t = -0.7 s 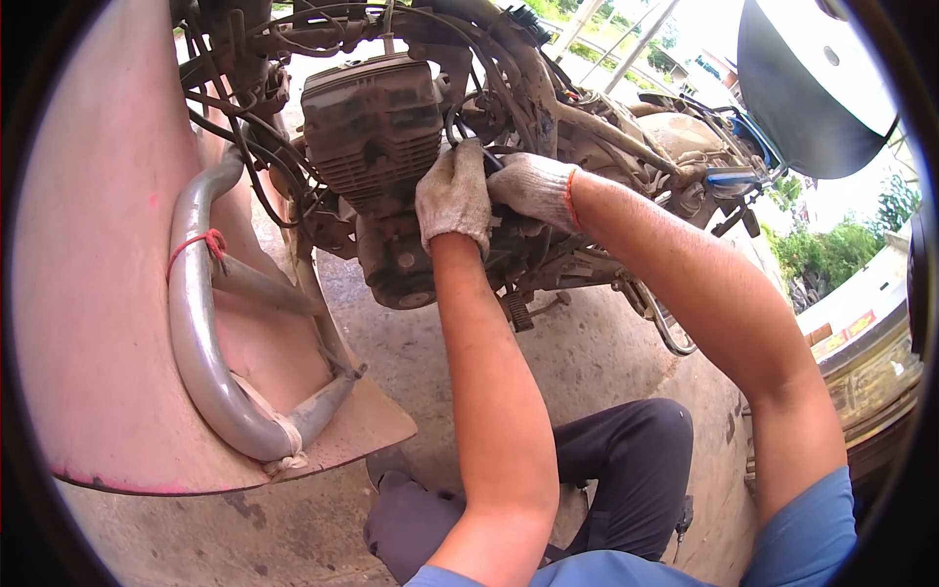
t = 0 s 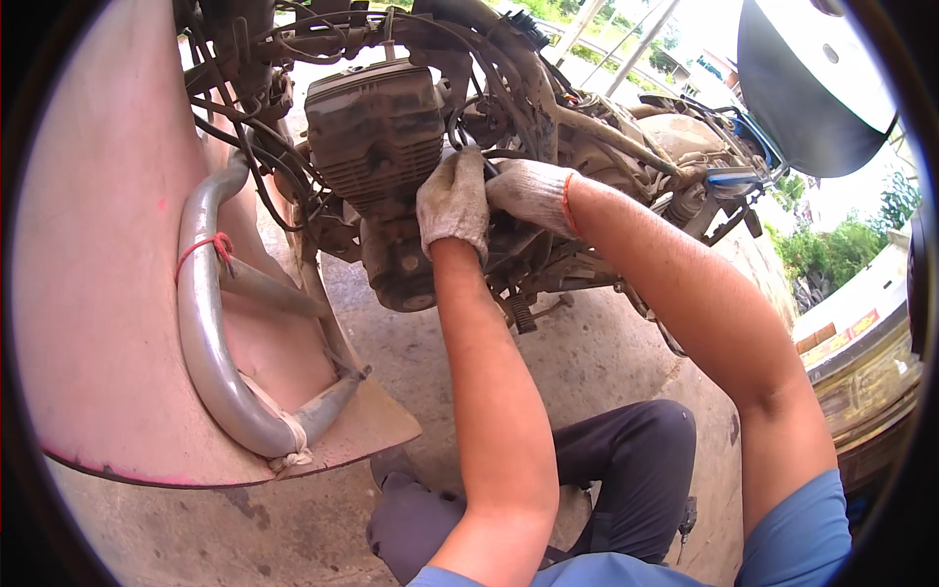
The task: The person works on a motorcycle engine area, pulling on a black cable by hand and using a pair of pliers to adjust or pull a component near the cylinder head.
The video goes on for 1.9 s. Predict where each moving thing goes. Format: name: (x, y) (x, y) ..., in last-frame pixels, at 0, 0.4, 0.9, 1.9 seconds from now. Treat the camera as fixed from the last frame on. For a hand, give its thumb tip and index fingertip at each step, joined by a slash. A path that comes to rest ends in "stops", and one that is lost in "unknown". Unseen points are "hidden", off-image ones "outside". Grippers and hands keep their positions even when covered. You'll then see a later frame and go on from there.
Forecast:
black rubber cable: (452, 132) (468, 133) (481, 142) (479, 126)
left hand: (470, 147)/(474, 154) (498, 151)/(493, 160) (491, 144)/(492, 137) (483, 129)/(494, 141)
right hand: (486, 196)/(487, 207) (502, 214)/(513, 209) (500, 175)/(508, 193) (507, 174)/(521, 194)

